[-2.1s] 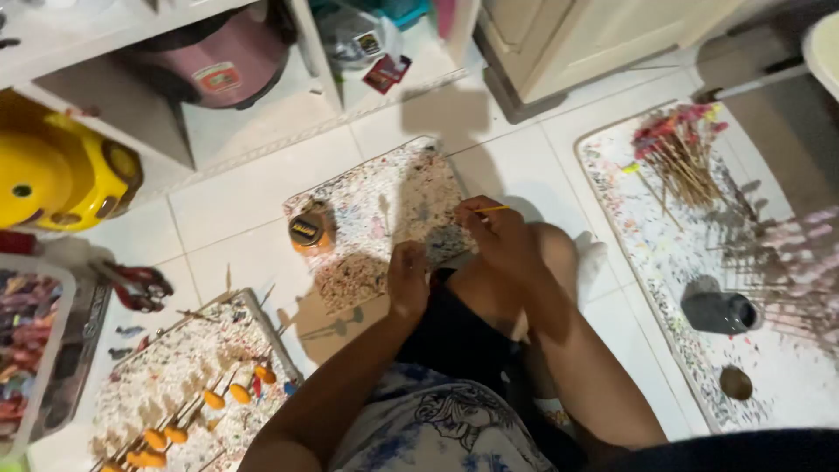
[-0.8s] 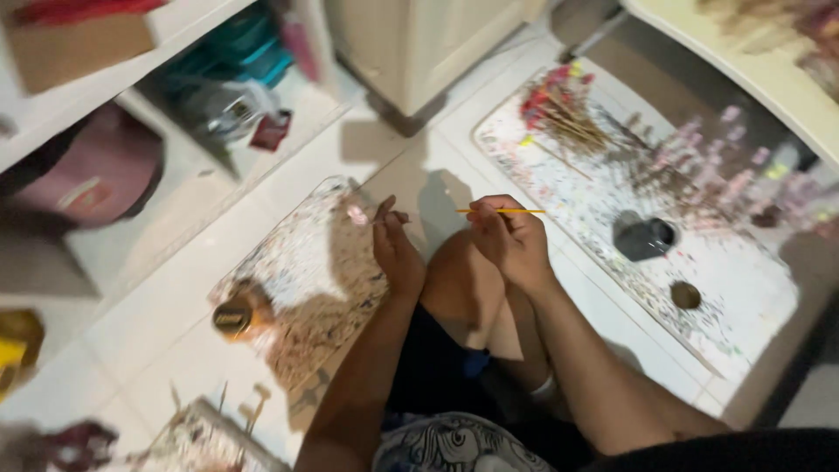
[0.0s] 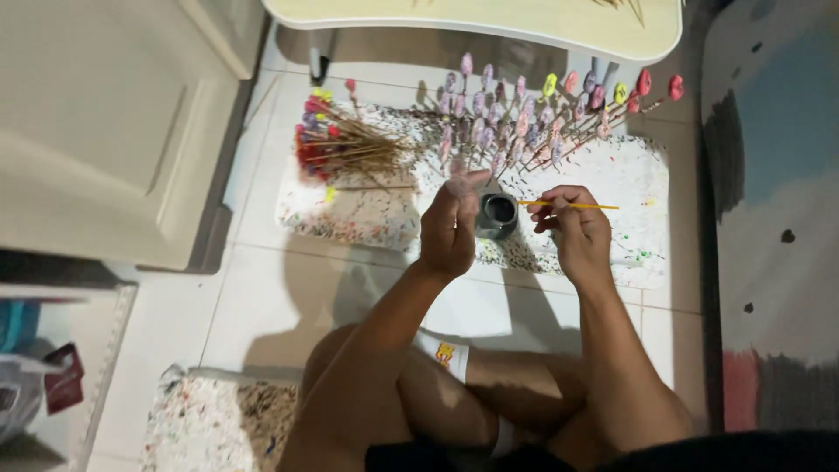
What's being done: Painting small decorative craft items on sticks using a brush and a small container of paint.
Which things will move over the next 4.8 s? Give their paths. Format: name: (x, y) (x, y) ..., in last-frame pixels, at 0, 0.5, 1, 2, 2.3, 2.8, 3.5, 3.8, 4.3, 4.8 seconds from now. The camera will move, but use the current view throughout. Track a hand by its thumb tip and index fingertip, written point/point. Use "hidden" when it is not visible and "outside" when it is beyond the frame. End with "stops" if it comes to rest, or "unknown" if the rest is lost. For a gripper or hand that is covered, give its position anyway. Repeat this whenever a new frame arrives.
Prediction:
thin yellow paintbrush: (568, 205) (576, 184) (573, 180) (625, 205) (656, 229) (645, 241) (630, 250) (620, 255) (622, 252) (634, 246)
pale pink ornament on a stick: (459, 176) (520, 138) (534, 130) (554, 176) (548, 200) (547, 220) (538, 217) stops
left hand: (472, 194)/(490, 184) (517, 171)/(520, 183) (513, 157)/(534, 154) (531, 186)/(549, 191) (533, 204)/(534, 221) (530, 218)/(533, 232) (525, 218)/(538, 223) (526, 214)/(540, 228) (521, 216)/(524, 227) (522, 220)/(535, 224)
right hand: (561, 199)/(546, 197) (564, 183)/(555, 183) (560, 184)/(558, 180) (614, 203)/(609, 202) (651, 226)/(632, 216) (605, 235)/(597, 231) (593, 250)/(586, 243) (580, 252)/(573, 248) (586, 249)/(576, 245) (600, 243)/(586, 234)

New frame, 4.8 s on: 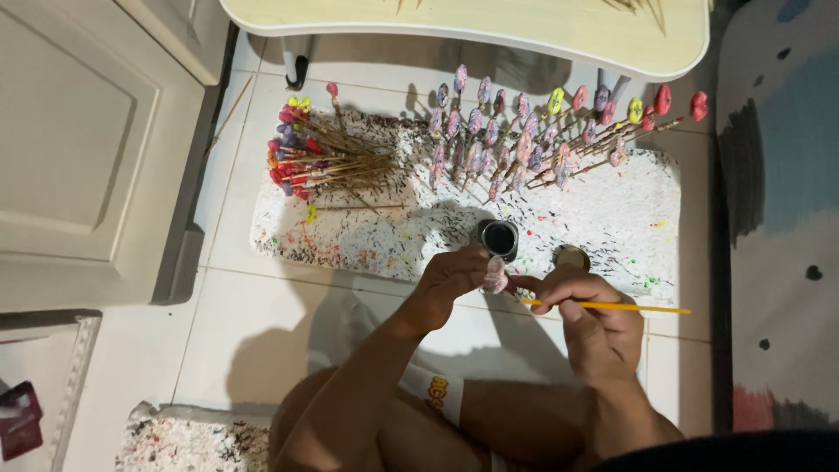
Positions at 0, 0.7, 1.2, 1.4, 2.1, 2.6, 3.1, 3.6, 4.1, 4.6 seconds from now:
thin yellow paintbrush: (604, 305) (599, 309) (596, 310) (593, 309) (586, 308) (587, 303) (591, 312) (584, 312) (568, 320) (618, 302)
pale pink ornament on a stick: (496, 274) (503, 279) (505, 284) (505, 283) (504, 284) (507, 289) (502, 283) (502, 281) (500, 277) (501, 272)
right hand: (567, 306)/(550, 300) (554, 299)/(546, 295) (548, 299)/(541, 298) (546, 298)/(540, 299) (541, 297)/(534, 297) (543, 287)/(536, 286) (546, 297)/(538, 298) (540, 298)/(532, 300) (527, 303)/(517, 312) (597, 295)/(566, 293)

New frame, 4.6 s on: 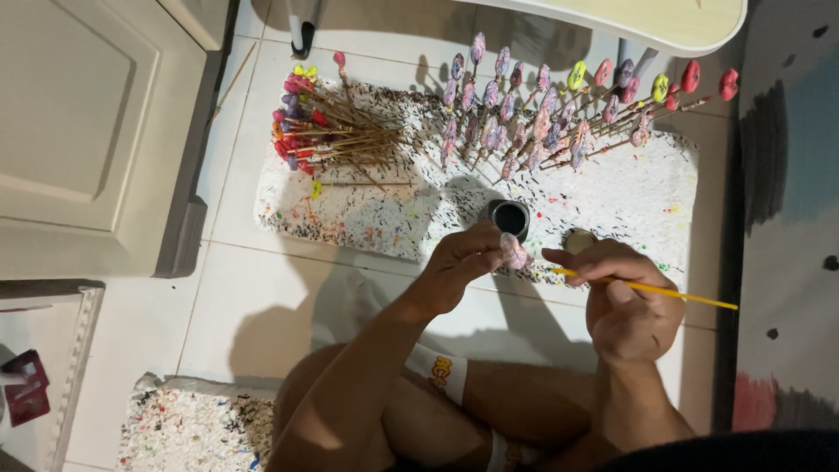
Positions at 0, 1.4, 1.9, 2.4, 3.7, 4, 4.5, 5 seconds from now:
thin yellow paintbrush: (640, 287) (541, 219) (621, 265) (601, 271) (601, 273) (606, 271) (610, 270) (609, 282)
pale pink ornament on a stick: (514, 253) (495, 196) (510, 226) (516, 237) stops
left hand: (498, 254)/(513, 262) (480, 225)/(504, 215) (521, 259)/(534, 254) (525, 271)/(538, 264) (527, 274)/(539, 263) (526, 274)/(538, 262) (527, 274)/(540, 269) (530, 275)/(542, 269)
right hand: (618, 280)/(584, 276) (528, 222)/(523, 219) (606, 254)/(577, 245) (557, 255)/(552, 253) (563, 253)/(554, 255) (568, 253)/(560, 254) (567, 250)/(562, 251) (565, 256)/(558, 257)

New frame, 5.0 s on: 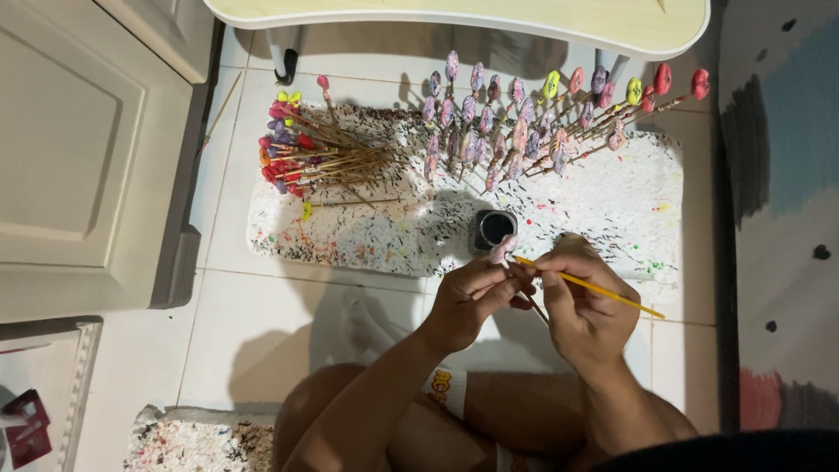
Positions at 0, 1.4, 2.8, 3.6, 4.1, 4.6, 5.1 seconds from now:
thin yellow paintbrush: (587, 286) (552, 230) (569, 292) (563, 290) (569, 287) (558, 296) (553, 297)
pale pink ornament on a stick: (502, 249) (461, 225) (486, 255) stops
left hand: (515, 283)/(527, 276) (465, 254)/(466, 259) (509, 277)/(516, 266) (513, 278)/(522, 271) (512, 278)/(522, 266) (509, 277)/(516, 266) (506, 276)/(514, 270)
right hand: (544, 263)/(537, 264) (538, 229)/(530, 231) (525, 270)/(524, 268) (522, 268)/(522, 271) (528, 266)/(525, 266) (519, 274)/(517, 274) (517, 275)/(513, 278)

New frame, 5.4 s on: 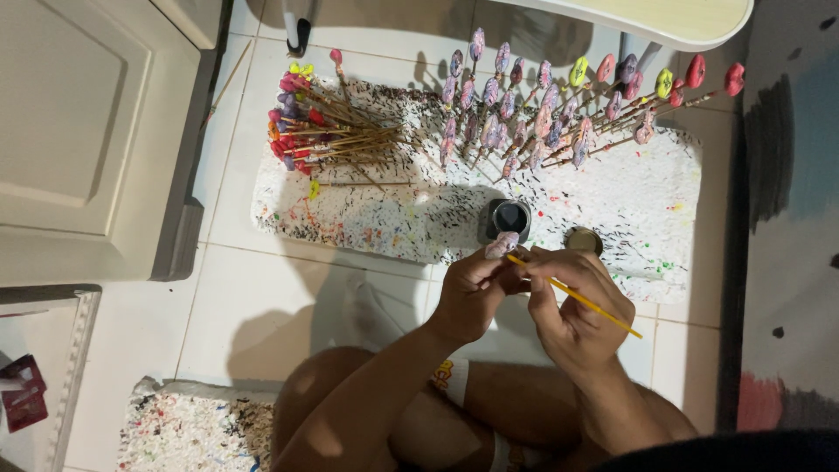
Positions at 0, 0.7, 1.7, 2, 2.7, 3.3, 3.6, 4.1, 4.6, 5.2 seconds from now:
thin yellow paintbrush: (573, 294) (642, 301) (558, 221) (544, 220) (580, 224) (629, 313) (625, 312) stops
pale pink ornament on a stick: (502, 245) (513, 230) (491, 235) (489, 235) (500, 249) (522, 280) stops
left hand: (520, 271)/(528, 264) (512, 263)/(524, 261) (477, 253)/(486, 272) (474, 252)/(482, 272) (481, 262)/(494, 275) (499, 279)/(515, 288) (501, 281)/(512, 292) (500, 278)/(516, 289) (498, 286)/(516, 284) (497, 288)/(516, 288)
right hand: (537, 269)/(534, 272) (599, 284)/(588, 284) (548, 222)/(545, 222) (537, 223)/(533, 222) (574, 220)/(566, 220) (568, 298)/(561, 296) (564, 296)/(557, 296) (559, 289)/(550, 292) (557, 307)/(552, 300) (557, 297)/(557, 286)

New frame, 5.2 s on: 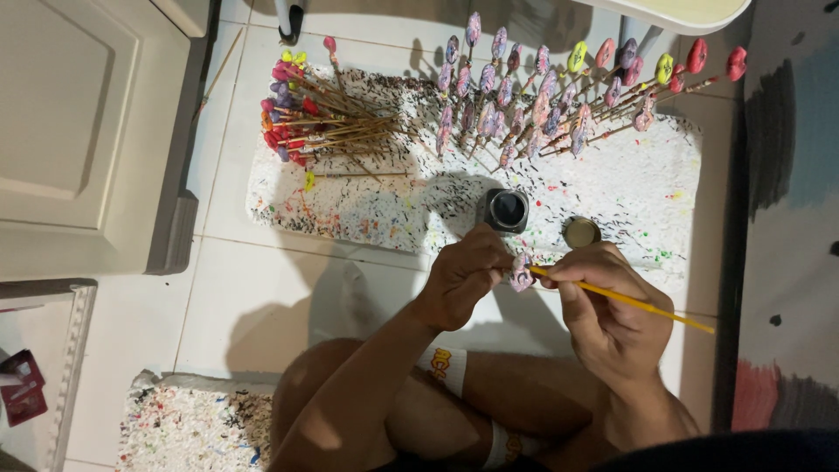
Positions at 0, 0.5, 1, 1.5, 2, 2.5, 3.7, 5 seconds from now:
right hand: (555, 285)/(556, 274) (558, 295)/(558, 287) (559, 288)/(557, 285) (552, 300)/(550, 292) (559, 288)/(557, 282) (550, 292)/(549, 280) (554, 288)/(553, 277) (574, 274)/(569, 267)

